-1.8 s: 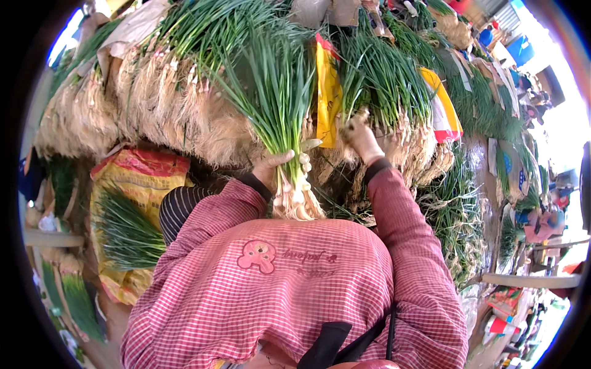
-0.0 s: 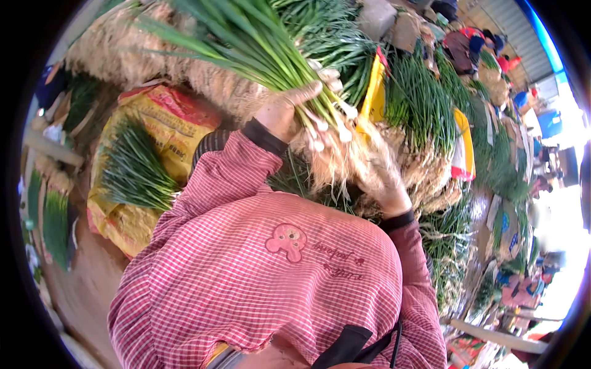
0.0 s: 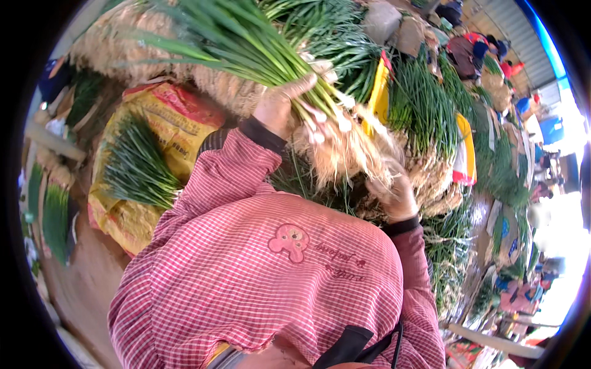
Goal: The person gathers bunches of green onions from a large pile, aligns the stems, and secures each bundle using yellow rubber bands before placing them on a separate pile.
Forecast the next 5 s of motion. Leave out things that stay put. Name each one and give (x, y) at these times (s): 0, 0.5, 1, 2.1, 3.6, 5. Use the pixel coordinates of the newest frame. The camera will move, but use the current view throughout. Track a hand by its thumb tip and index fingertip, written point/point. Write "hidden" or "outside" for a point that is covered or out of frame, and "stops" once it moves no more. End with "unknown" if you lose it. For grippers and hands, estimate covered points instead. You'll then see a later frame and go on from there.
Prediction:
thick bunch of green onions: (282, 69) (199, 94) (147, 113) (134, 109) hidden hidden
left hand: (315, 79)/(323, 72) (217, 66)/(238, 66) (177, 80)/(192, 71) (151, 110)/(154, 105) (357, 265)/(382, 247) (387, 168)/(389, 160)
right hand: (388, 170)/(380, 156) (346, 116)/(345, 97) (322, 94)/(316, 91) (342, 127)/(346, 133) (308, 137)/(303, 132) (434, 188)/(435, 183)

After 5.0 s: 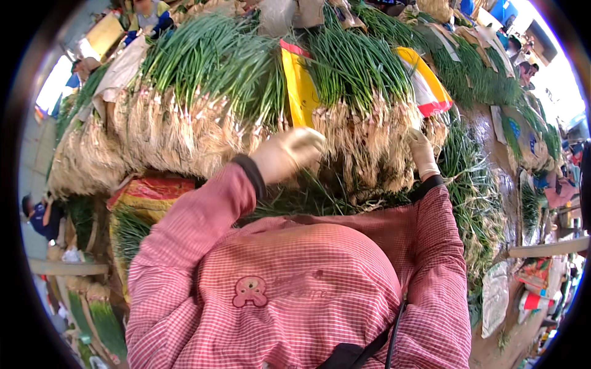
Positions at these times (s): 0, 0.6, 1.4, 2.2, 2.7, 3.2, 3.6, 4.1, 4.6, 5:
yellow plastic sack with red trim: (299, 88) (304, 88) (242, 119) (239, 113) stops
loose pile of green onions: (358, 88) (363, 87) (306, 93) stops
small bunch of green onions: hidden hidden hidden (289, 128) (294, 137) (297, 123) (303, 130) (202, 119) (273, 131) (282, 136)
left hand: (318, 154)/(320, 144) (307, 115)/(289, 109) (240, 157)/(234, 157) (286, 158)/(279, 158) (287, 165)/(288, 165) (281, 173)/(288, 170) (283, 161)/(284, 170) (200, 133)/(218, 123) (283, 150)/(283, 146) (293, 157)/(294, 158)
right hand: (406, 136)/(407, 130) (397, 129)/(417, 116) (362, 132)/(360, 118) (284, 177)/(295, 174) (300, 165)/(297, 163) (297, 156)/(296, 151) (300, 147)/(293, 151) (345, 150)/(343, 148) (295, 158)/(302, 157) (298, 133)/(293, 135)

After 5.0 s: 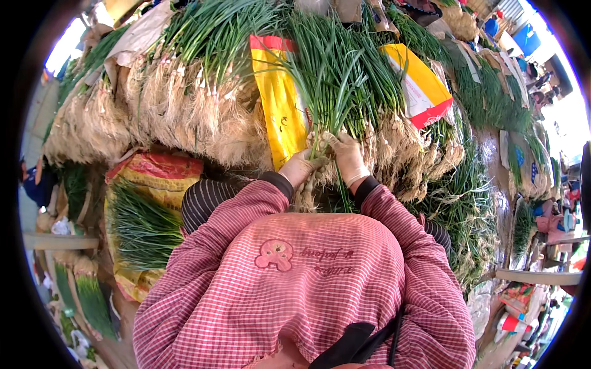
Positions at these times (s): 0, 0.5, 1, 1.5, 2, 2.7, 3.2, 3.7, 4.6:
small bunch of green onions: (317, 134) (315, 143) (318, 138) (275, 108) (311, 136) (310, 136) (325, 140) (294, 114) (285, 103)
left hand: (327, 158)/(325, 158) (322, 159)/(326, 165) (323, 169)/(322, 172) (287, 120)/(299, 124) (322, 157)/(322, 155) (321, 161)/(322, 163) (329, 165)/(331, 176) (321, 135)/(323, 140) (293, 130)/(295, 131)
right hand: (333, 134)/(327, 134) (342, 157)/(336, 160) (325, 155)/(331, 155) (381, 147)/(376, 140) (341, 138)/(342, 132) (356, 182)/(358, 180) (337, 147)/(330, 147) (399, 149)/(398, 143) (393, 118)/(409, 107)

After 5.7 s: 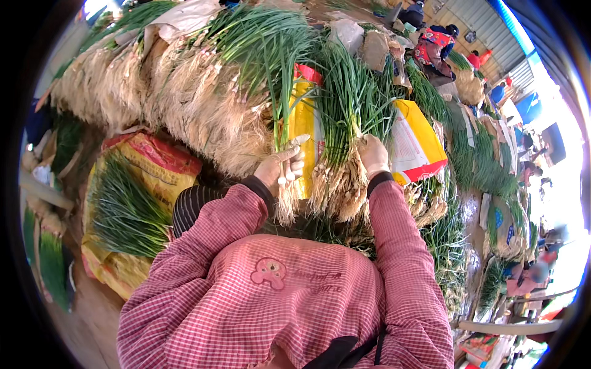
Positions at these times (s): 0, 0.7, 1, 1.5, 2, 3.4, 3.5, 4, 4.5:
small bunch of green onions: (282, 125) (308, 158) (312, 162) (309, 160) (302, 155) (293, 147) (298, 148) (305, 150) (310, 158)
left hand: (296, 147)/(306, 143) (319, 182)/(321, 182) (315, 188)/(317, 189) (317, 195)/(311, 194) (311, 181)/(311, 180) (311, 183)/(305, 178) (311, 180)/(303, 176) (312, 186)/(308, 184) (319, 181)/(316, 193)
right hand: (357, 142)/(361, 142) (331, 161)/(321, 160) (332, 176)/(327, 177) (314, 174)/(321, 167) (357, 148)/(367, 143) (333, 153)/(327, 158) (313, 176)/(310, 177) (321, 154)/(328, 156) (355, 154)/(348, 150)

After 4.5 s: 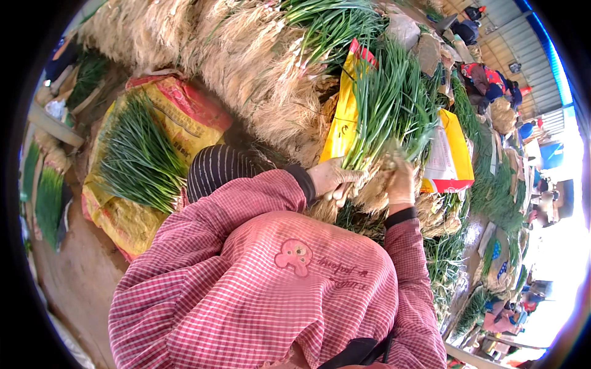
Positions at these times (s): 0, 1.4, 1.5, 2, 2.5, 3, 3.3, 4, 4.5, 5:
small bunch of green onions: (362, 143) (364, 155) (363, 153) (349, 120) (341, 112) (356, 137) (353, 140) (355, 150) (349, 136) (352, 135)
left hand: (366, 169)/(358, 179) (360, 182)/(360, 186) (359, 179)/(361, 186) (354, 140)/(357, 142) (352, 149)/(357, 146) (358, 170)/(362, 177) (351, 167)/(356, 178) (360, 192)/(359, 178) (353, 172)/(353, 165) (356, 165)/(360, 158)
right hand: (399, 151)/(392, 145) (388, 156)/(389, 152) (371, 176)/(367, 167) (387, 204)/(388, 196) (387, 151)/(387, 157) (385, 153)/(378, 147) (367, 161)/(364, 166) (361, 173)/(364, 176) (371, 173)/(369, 167) (356, 182)/(352, 188)

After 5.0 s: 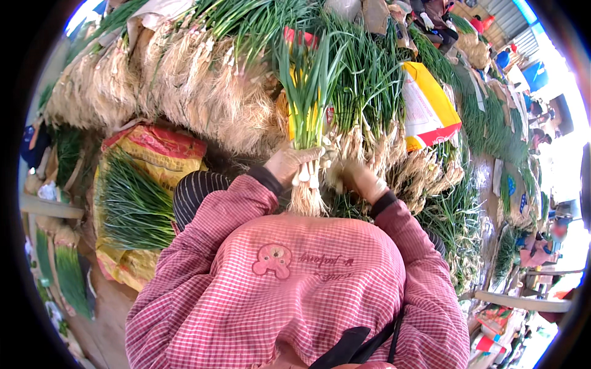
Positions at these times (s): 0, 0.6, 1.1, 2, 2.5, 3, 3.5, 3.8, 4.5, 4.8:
small bunch of green onions: (307, 120) (282, 106) (287, 108) (311, 122) (313, 122) (316, 125) (290, 117) (270, 100) (295, 116) (302, 122)
left hand: (320, 148)/(325, 140) (307, 134)/(312, 121) (314, 137)/(319, 136) (324, 147)/(332, 162) (329, 160)/(325, 173) (325, 163)/(320, 172) (307, 138)/(311, 145) (284, 116)/(295, 112) (313, 147)/(315, 152) (318, 150)/(319, 154)
right hand: (333, 164)/(331, 171) (365, 106)/(361, 109) (340, 104)/(346, 105) (347, 125)/(341, 120) (361, 102)/(358, 105) (364, 101)/(357, 104) (357, 119)/(354, 122) (359, 197)/(361, 192) (318, 157)/(317, 154) (324, 126)/(317, 128)

